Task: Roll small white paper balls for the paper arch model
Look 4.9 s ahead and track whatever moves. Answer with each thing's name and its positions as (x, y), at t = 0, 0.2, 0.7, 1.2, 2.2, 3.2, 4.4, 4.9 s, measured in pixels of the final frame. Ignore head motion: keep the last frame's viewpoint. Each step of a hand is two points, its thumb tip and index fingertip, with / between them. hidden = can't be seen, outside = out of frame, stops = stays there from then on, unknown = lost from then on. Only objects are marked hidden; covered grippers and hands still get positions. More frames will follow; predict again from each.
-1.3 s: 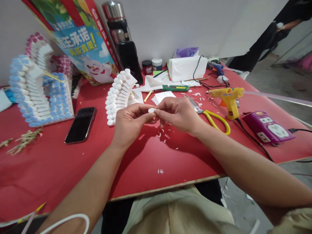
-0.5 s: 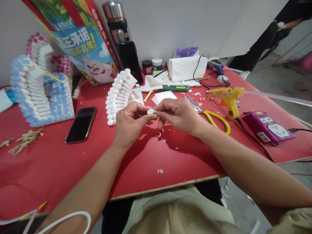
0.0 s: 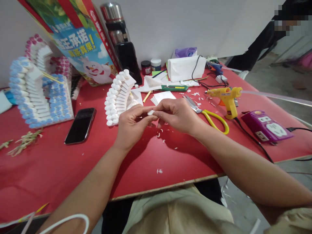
small white paper piece: (151, 112) (154, 111) (149, 111) (150, 106) (152, 110) (149, 106) (155, 115) (155, 114)
left hand: (156, 116)/(157, 109) (157, 114)/(159, 109) (151, 115)/(153, 115) (151, 109)/(150, 111) (151, 117)/(154, 108) (150, 109)/(151, 109) (160, 116)/(157, 120) (158, 114)/(155, 119)
right hand: (154, 113)/(156, 118) (155, 112)/(159, 117) (165, 86)/(170, 107) (160, 100)/(163, 103) (162, 99)/(157, 97) (160, 97)/(163, 106) (157, 113)/(161, 119) (231, 129)/(235, 117)

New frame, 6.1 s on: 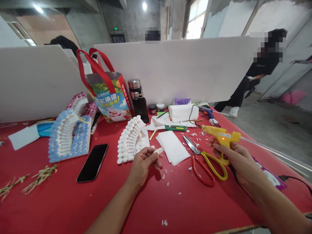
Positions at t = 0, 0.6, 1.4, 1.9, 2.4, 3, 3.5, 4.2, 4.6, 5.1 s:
yellow hot glue gun: (223, 138) (186, 148) (183, 153) (183, 152) (185, 151) stops
left hand: (159, 152)/(157, 154) (154, 148)/(152, 150) (159, 151)/(155, 151) (159, 152)/(156, 151) (158, 151)/(156, 150) (159, 153)/(157, 150) (159, 151)/(156, 149) (157, 153)/(156, 149) stops
right hand: (215, 144)/(214, 149) (181, 154)/(181, 164) (176, 158)/(180, 168) (176, 156)/(182, 167) (178, 156)/(183, 167) (178, 157)/(185, 169) (178, 156)/(185, 168) (180, 155)/(185, 166) (179, 158)/(186, 169) (180, 155)/(186, 167)

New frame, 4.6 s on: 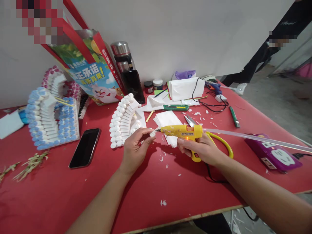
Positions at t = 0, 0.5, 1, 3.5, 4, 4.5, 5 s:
yellow hot glue gun: (186, 133) (188, 132) (186, 132) (219, 122) stops
left hand: (153, 137)/(153, 133) (153, 137)/(153, 134) (153, 136)/(152, 132) (153, 137)/(152, 135) (154, 135)/(152, 134) (158, 136)/(157, 136) (159, 138)/(158, 139)
right hand: (178, 140)/(186, 152) (179, 138)/(186, 149) (178, 139)/(185, 150) (232, 160)/(232, 141) (159, 137)/(158, 134) (162, 135)/(163, 137) (165, 139)/(161, 141)

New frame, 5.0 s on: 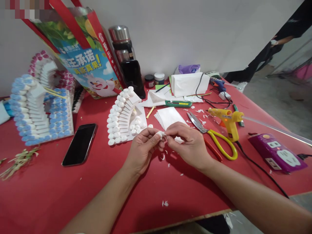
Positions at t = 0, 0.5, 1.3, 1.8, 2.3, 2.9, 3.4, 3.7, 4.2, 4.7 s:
small white paper piece: (160, 135) (160, 137) (160, 138) (159, 138) (160, 140) (159, 140) stops
left hand: (162, 135)/(160, 136) (166, 140)/(158, 139) (167, 142)/(158, 138) (167, 143)/(156, 139) (170, 144)/(159, 139) (169, 143)/(159, 140) (169, 143)/(159, 138) (169, 143)/(161, 139) (168, 141)/(165, 129) (168, 142)/(164, 125)
right hand: (168, 137)/(165, 139) (169, 142)/(163, 142) (169, 145)/(162, 142) (169, 144)/(162, 142) (170, 146)/(163, 144) (169, 145)/(163, 143) (170, 146)/(162, 143) (170, 146)/(162, 142) (169, 146)/(161, 142) (171, 143)/(163, 144)

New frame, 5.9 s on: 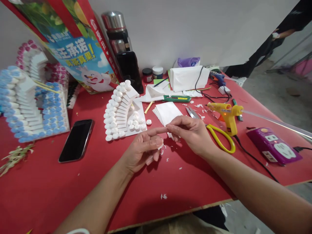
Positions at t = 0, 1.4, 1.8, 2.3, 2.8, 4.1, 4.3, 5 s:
small white paper piece: (160, 146) (159, 134) (159, 135) (159, 135) (160, 134) (158, 130) stops
left hand: (164, 141)/(171, 132) (164, 138)/(163, 132) (161, 138)/(162, 136) (161, 138)/(163, 133) (162, 137)/(163, 132) (160, 130)/(159, 134) (163, 130)/(161, 132) (161, 132)/(164, 127)
right hand: (168, 127)/(170, 132) (163, 136)/(163, 134) (162, 135)/(163, 133) (160, 136)/(164, 135) (161, 136)/(162, 135) (162, 135)/(159, 129) (164, 135)/(158, 130) (165, 134)/(163, 132)

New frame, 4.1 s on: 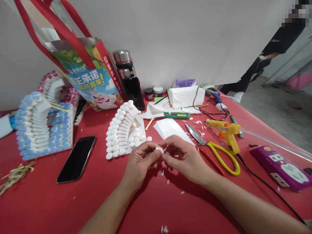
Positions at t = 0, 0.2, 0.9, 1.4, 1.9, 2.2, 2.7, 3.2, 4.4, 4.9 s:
small white paper piece: (159, 150) (160, 150) (161, 149) (161, 152) (162, 153) (161, 151) (162, 151) (159, 150) (155, 145) (154, 144)
yellow hot glue gun: (227, 131) (227, 131) (227, 131) (227, 131) (227, 131) (227, 131) (227, 131) hidden (188, 149) (189, 150)
left hand: (161, 150)/(160, 153) (164, 150)/(162, 151) (162, 151)/(165, 146) (164, 152)/(167, 148) (164, 153)/(164, 152) (163, 152)/(163, 150) (162, 153)/(163, 149) (160, 151)/(160, 149) (156, 147)/(154, 143) (156, 146)/(154, 142)
right hand: (163, 155)/(160, 148) (165, 154)/(159, 149) (166, 153)/(164, 150) (167, 151)/(165, 153) (165, 150)/(167, 154) (179, 149)/(182, 157) (229, 149)/(236, 144) unknown

